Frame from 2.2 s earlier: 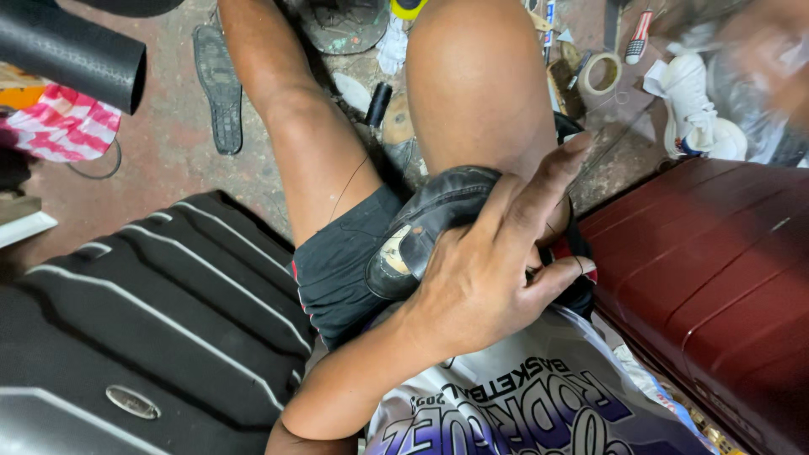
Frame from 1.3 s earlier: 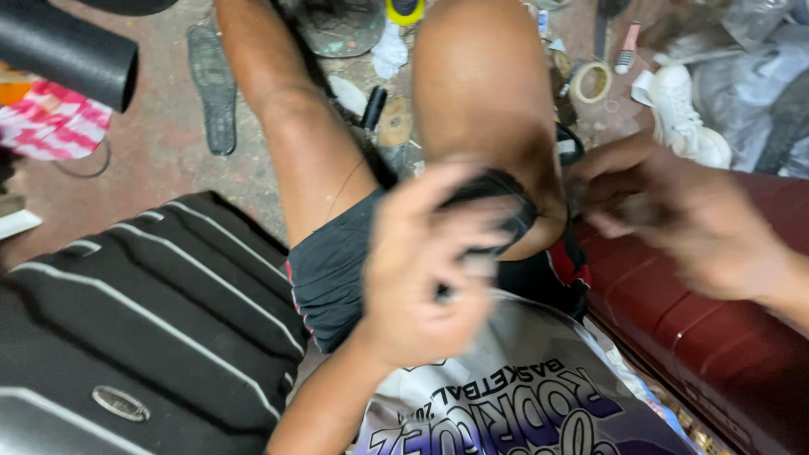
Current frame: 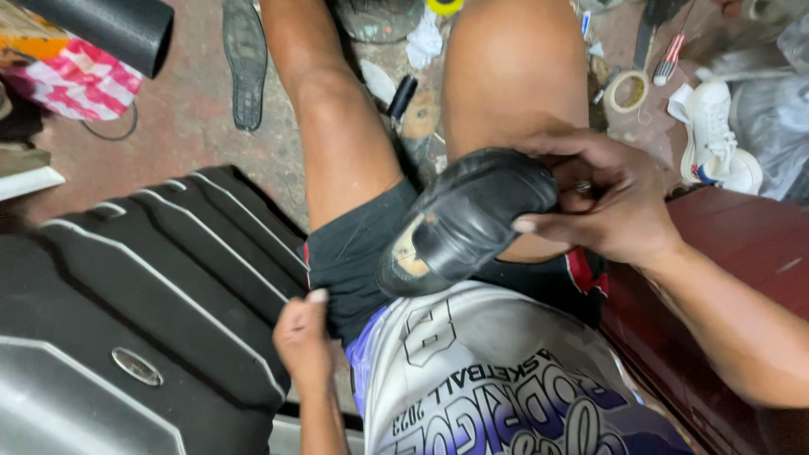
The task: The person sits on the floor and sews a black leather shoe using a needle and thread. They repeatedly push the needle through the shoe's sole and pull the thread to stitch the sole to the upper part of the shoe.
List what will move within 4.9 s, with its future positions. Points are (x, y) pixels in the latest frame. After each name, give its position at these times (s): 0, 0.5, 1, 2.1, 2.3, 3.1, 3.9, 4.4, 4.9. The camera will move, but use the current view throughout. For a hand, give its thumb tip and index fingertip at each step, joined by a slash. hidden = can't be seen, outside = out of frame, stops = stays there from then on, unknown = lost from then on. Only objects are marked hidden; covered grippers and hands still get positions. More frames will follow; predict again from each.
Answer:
black leather shoe: (468, 220) (470, 218) (482, 211) (490, 209) (500, 207) (507, 208) (466, 213) (468, 219) (460, 227)
sewing awl with yellowish handle: (583, 187) (581, 175) (582, 172) (602, 175) (606, 176) (619, 178) (592, 221) (582, 188) (580, 189)
black thread: (381, 170) (378, 171) (373, 176) hidden hidden (388, 230) hidden hidden hidden
left hand: (317, 300)/(315, 327) (287, 301)/(302, 305) (416, 294)/(416, 271) (383, 261)/(357, 206) (424, 230)/(410, 208) (414, 208)/(412, 200) (431, 257)/(415, 268) (439, 260)/(446, 238) (426, 268)/(435, 254)
right hand: (524, 223)/(520, 147) (533, 217)/(531, 139) (532, 218)/(527, 139) (551, 213)/(546, 134) (558, 214)/(557, 136) (572, 213)/(576, 137) (556, 266)/(569, 152) (512, 237)/(527, 155) (528, 239)/(529, 161)

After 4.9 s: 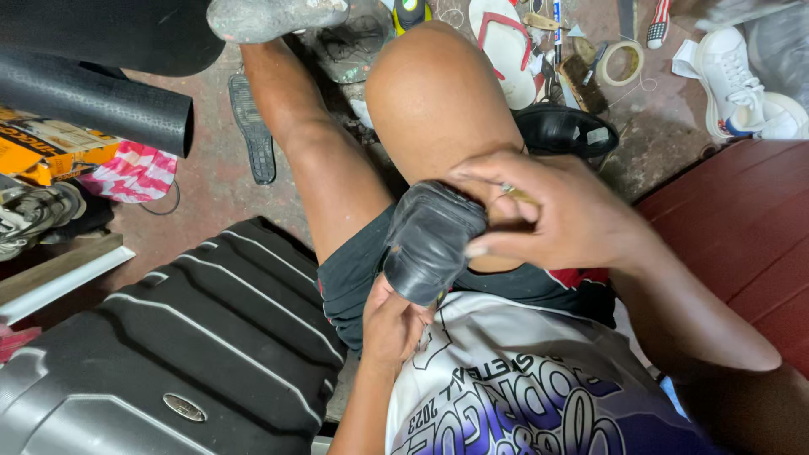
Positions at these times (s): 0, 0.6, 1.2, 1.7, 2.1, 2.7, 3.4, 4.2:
black leather shoe: (432, 240) (438, 253) (436, 250) (418, 240) (400, 255) (405, 250) (456, 225) (463, 218)
sewing awl with yellowish handle: (513, 192) (527, 157) (536, 177) (554, 201) (436, 268) (439, 259) (497, 223) hidden
left hand: (414, 280)/(420, 267) (436, 277)/(440, 267) (370, 274)/(296, 242) (442, 279)/(392, 181) (408, 297)/(373, 197) (436, 286)/(381, 201) (472, 238)/(444, 178) (477, 228)/(446, 166)
right hand: (476, 246)/(461, 175) (506, 171)/(518, 195) (529, 156)/(524, 181) (542, 189)/(511, 185) (466, 276)/(430, 253) (489, 277)/(447, 249) (549, 252)/(508, 222) (522, 237)/(526, 216)

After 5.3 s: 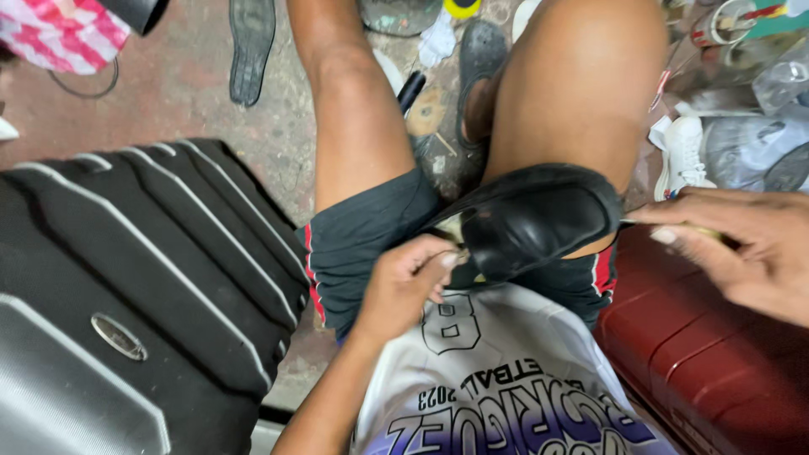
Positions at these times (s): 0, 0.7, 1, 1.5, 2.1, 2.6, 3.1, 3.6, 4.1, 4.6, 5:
black leather shoe: (521, 225) (509, 225) (504, 228) (497, 225) (504, 225) (504, 230) (495, 230) (573, 201) (503, 207) (532, 187) (509, 194)
sewing awl with yellowish handle: (683, 229) (606, 199) hidden hidden hidden hidden (647, 203) (664, 204) (686, 206) hidden hidden
black thread: hidden hidden hidden hidden hidden hidden (651, 182) (661, 193) (701, 188) (732, 204) (765, 222)
flat silver needle: hidden hidden hidden hidden hidden hidden hidden hidden hidden (631, 295) (616, 235)
left hand: (451, 260)/(457, 261) (494, 256)/(514, 224) (495, 253)/(517, 220) (491, 255)/(514, 230) (495, 254)/(514, 222) (493, 261)/(505, 225) (478, 262)/(486, 240) (554, 250)/(548, 208) (607, 216)/(600, 217) (662, 229)/(702, 160) (653, 264)/(701, 123)
right hand: (676, 235)/(641, 214) (664, 240)/(607, 204) (647, 240)/(615, 220) (629, 243)/(602, 216) (620, 245)/(604, 217) (638, 242)/(625, 225) (638, 220)/(699, 190) (657, 245)/(695, 213) (657, 274)/(640, 188) (659, 300)/(644, 292) (634, 259)/(620, 226)

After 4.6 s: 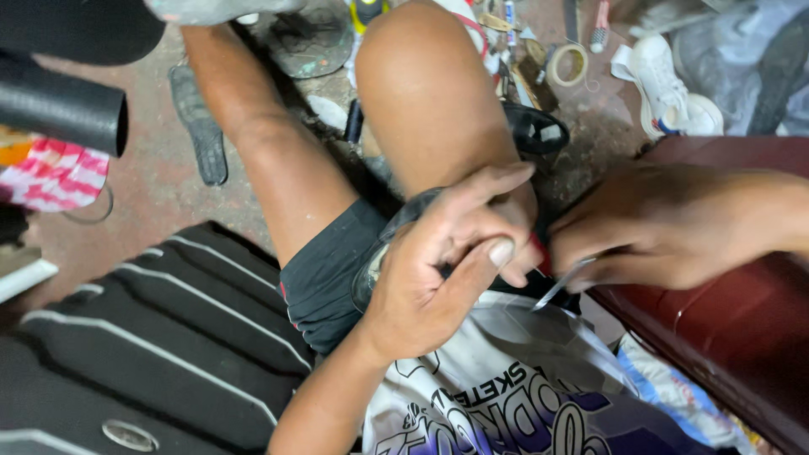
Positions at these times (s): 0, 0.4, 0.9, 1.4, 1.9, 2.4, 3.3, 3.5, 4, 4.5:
black leather shoe: (399, 234) (393, 238) (395, 242) (394, 246) (441, 251) (425, 238) (427, 241) (436, 238) (433, 242) (412, 241)
sewing awl with yellowish handle: hidden hidden hidden hidden (571, 200) (532, 163) (528, 179) (536, 180) (527, 195) (514, 176)
black thread: (527, 235) (538, 262) (538, 265) (536, 257) (552, 209) (524, 190) (515, 208) (526, 206) hidden hidden
flat silver needle: (561, 283) (529, 229) hidden hidden hidden hidden hidden hidden hidden hidden
left hand: (515, 246)/(528, 172) (539, 268)/(505, 145) (532, 278)/(486, 142) (533, 260)/(485, 152) (369, 295)/(349, 226) (366, 255)/(355, 227) (368, 256)/(358, 234) (377, 252)/(370, 250) (383, 285)/(368, 317) (298, 335)/(278, 339)
right hand: (585, 283)/(574, 276) (552, 248)/(531, 219) (630, 141)/(609, 123) (567, 241)/(543, 210) (550, 256)/(514, 165) (507, 219)/(470, 161) (498, 244)/(476, 176) (502, 241)/(485, 178) (490, 246)/(478, 180) (471, 228)/(462, 166)

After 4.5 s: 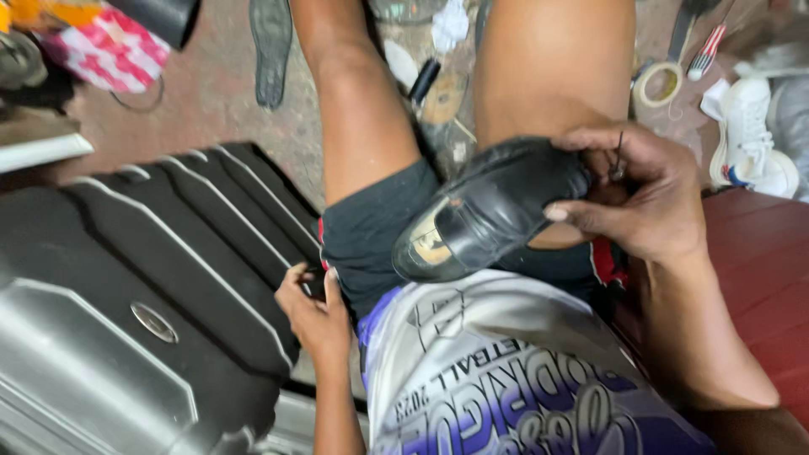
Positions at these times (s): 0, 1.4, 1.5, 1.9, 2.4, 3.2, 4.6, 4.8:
black leather shoe: (490, 209) (514, 202) (516, 203) (507, 208) (512, 210) (469, 220) (476, 221) (469, 226)
sewing awl with yellowish handle: (617, 171) (633, 174) (633, 176) (627, 183) (628, 182) (663, 206) (657, 179) (625, 166)
black thread: hidden hidden hidden hidden hidden (573, 181) (569, 199) hidden
left hand: (327, 279)/(307, 277) (457, 260)/(453, 237) (468, 261)/(459, 242) (414, 240)/(405, 262) (455, 260)/(431, 259) (413, 243)/(404, 271) (426, 260)/(397, 285) (424, 260)/(397, 287)
right hand: (551, 213)/(564, 148) (565, 207)/(582, 145) (568, 208)/(582, 148) (563, 214)/(578, 153) (561, 212)/(577, 150) (575, 270)/(596, 125) (602, 196)/(609, 201) (612, 157)/(613, 180)

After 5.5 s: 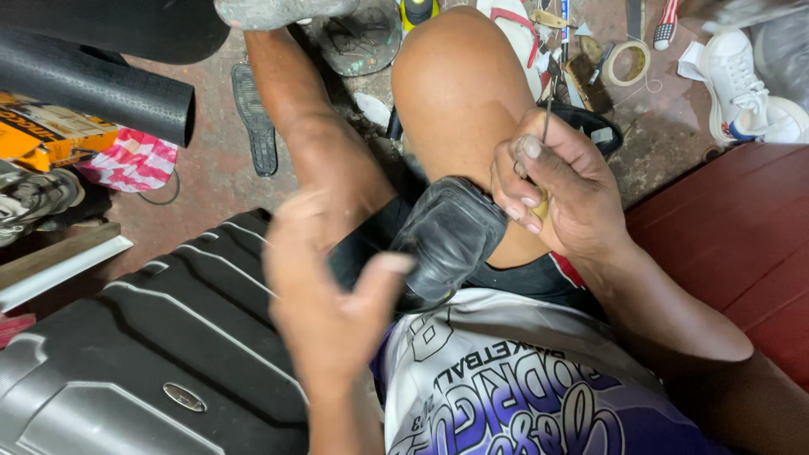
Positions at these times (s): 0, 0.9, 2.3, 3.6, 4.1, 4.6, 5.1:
black leather shoe: (447, 240) (425, 255) (456, 217) (445, 243) (454, 240) (466, 237) (479, 229)
sewing awl with yellowish handle: (544, 171) (458, 270) (499, 211) (628, 192) (684, 185) (550, 214) (527, 214)
black thread: hidden (528, 165) (443, 189) (313, 229) (325, 222) (345, 218) hidden
left hand: (406, 256)/(320, 205) (447, 302)/(411, 222) (489, 229)/(453, 180) (373, 287)/(358, 264) (386, 299)/(381, 297) (440, 270)/(450, 250) (466, 271)/(485, 242)
right hand: (533, 139)/(528, 166) (504, 281)/(463, 252) (560, 249)/(506, 211) (601, 207)/(584, 196) (652, 195)/(628, 184) (608, 223)/(554, 201) (581, 220)/(529, 208)

